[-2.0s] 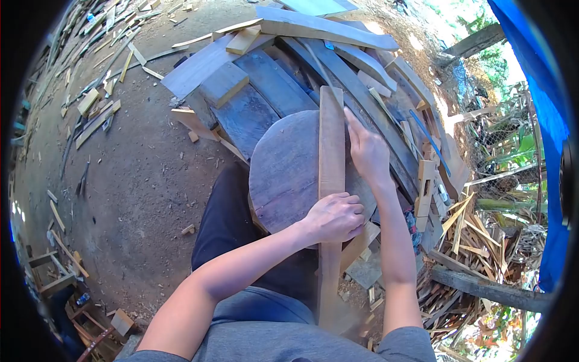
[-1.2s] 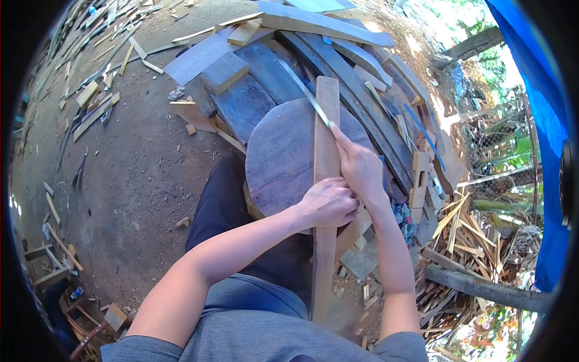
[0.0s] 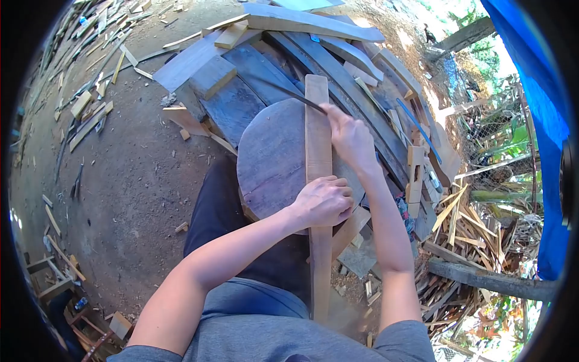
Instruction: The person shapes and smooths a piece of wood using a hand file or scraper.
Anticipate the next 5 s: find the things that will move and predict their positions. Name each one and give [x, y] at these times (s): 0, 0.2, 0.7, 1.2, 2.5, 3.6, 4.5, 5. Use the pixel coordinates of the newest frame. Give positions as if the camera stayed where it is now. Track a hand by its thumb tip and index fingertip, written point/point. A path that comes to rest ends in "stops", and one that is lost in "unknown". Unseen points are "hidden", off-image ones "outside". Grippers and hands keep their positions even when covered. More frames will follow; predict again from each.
long flat metal file: [297, 97] [293, 99] [299, 83] [307, 67] [318, 78] [312, 82] [312, 86] [313, 69]
right hand: [331, 119]/[325, 103] [329, 141]/[320, 118] [328, 128]/[320, 106] [330, 108]/[324, 90] [337, 124]/[334, 106] [333, 127]/[330, 106] [334, 133]/[329, 114] [333, 108]/[329, 92]

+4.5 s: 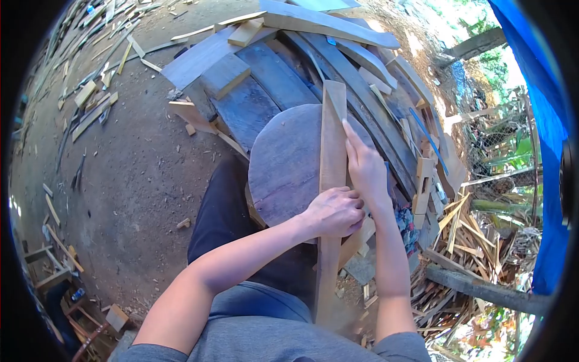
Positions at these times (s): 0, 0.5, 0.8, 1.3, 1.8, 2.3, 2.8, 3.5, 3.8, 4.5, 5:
long flat metal file: [329, 93] [331, 74] [332, 74] [328, 80] [323, 85] [323, 104] [327, 99] [333, 83] [334, 77] [365, 91] [331, 75]
right hand: [349, 143]/[345, 123] [349, 117]/[346, 100] [349, 116]/[346, 98] [347, 125]/[344, 106] [343, 130]/[339, 110] [347, 154]/[343, 132] [349, 148]/[344, 129] [352, 130]/[348, 112] [350, 121]/[347, 102] [374, 126]/[372, 108] [352, 116]/[348, 98]

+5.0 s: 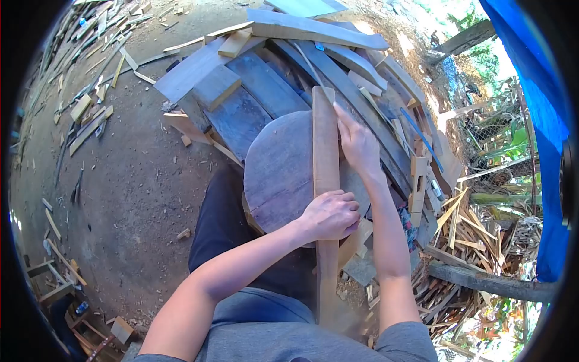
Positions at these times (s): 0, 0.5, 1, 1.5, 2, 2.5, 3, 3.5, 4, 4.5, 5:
long curved wooden slat: [327, 188] [326, 187] [328, 206] [318, 226] [325, 185] [274, 174] [288, 202] [274, 201] [284, 192] stops
long flat metal file: [319, 81] [325, 72] [360, 152] [387, 244] [458, 249] [429, 230] [377, 220] [341, 162] [326, 130] [328, 122] [341, 108]
left hand: [354, 222]/[347, 221] [354, 221]/[346, 221] [355, 220]/[346, 221] [308, 249]/[296, 221] [377, 129]/[356, 81] [213, 209]/[231, 181] [253, 247]/[258, 221] [252, 227]/[246, 219] [317, 192]/[317, 152] [323, 176]/[322, 142] [322, 174]/[323, 142]
right hand: [342, 121]/[337, 102] [342, 105]/[340, 94] [344, 275]/[345, 271] [346, 281]/[337, 282] [396, 282]/[383, 276] [380, 265]/[371, 261] [355, 252]/[359, 242] [343, 213]/[360, 193] [338, 183]/[339, 164] [339, 174]/[340, 156] [350, 156]/[350, 141]

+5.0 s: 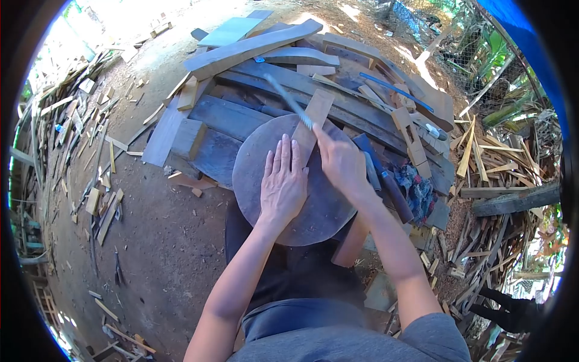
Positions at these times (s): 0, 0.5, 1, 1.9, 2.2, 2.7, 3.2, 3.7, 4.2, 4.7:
long flat metal file: [292, 104] [293, 101] [302, 95] [312, 78] [310, 102] [313, 103] [308, 100] [307, 96] [309, 94] [312, 91]
right hand: [322, 142]/[316, 128] [322, 138]/[317, 122] [326, 131]/[323, 117] [331, 113]/[326, 95] [334, 144]/[328, 126] [336, 151]/[330, 131] [329, 148]/[323, 126] [327, 143]/[321, 123] [329, 141]/[325, 121] [330, 136]/[327, 118]

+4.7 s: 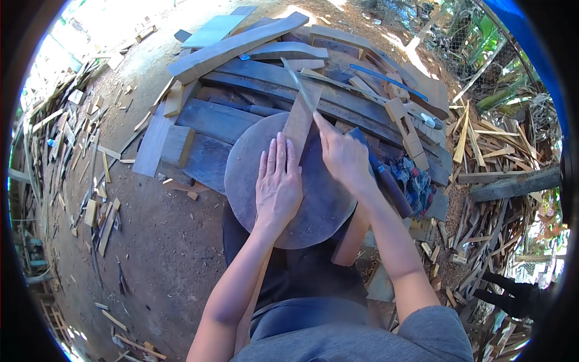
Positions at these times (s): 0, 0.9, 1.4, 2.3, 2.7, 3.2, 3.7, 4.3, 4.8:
long flat metal file: [300, 88] [298, 91] [297, 88] [300, 77] [298, 69] [298, 66] [296, 68] [295, 66] [284, 119]
right hand: [322, 133]/[318, 115] [322, 136]/[317, 117] [320, 135]/[315, 117] [320, 116]/[316, 98] [312, 99]/[309, 82] [315, 103]/[312, 84] [313, 104]/[308, 87] [312, 102]/[309, 86] [315, 166]/[308, 143]

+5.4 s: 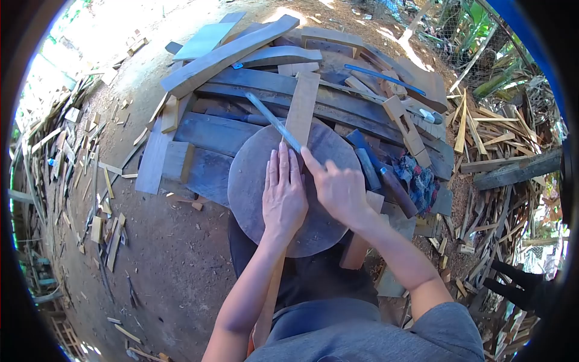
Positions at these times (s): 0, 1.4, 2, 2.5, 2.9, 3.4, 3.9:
long flat metal file: [278, 125] [289, 94] [294, 95] [297, 90] [298, 65] [303, 62] [297, 62]
right hand: [320, 174]/[308, 150] [320, 137]/[312, 115] [322, 138]/[314, 118] [325, 132]/[319, 115] [319, 100]/[315, 84] [324, 93]/[319, 79] [315, 91]/[312, 79]

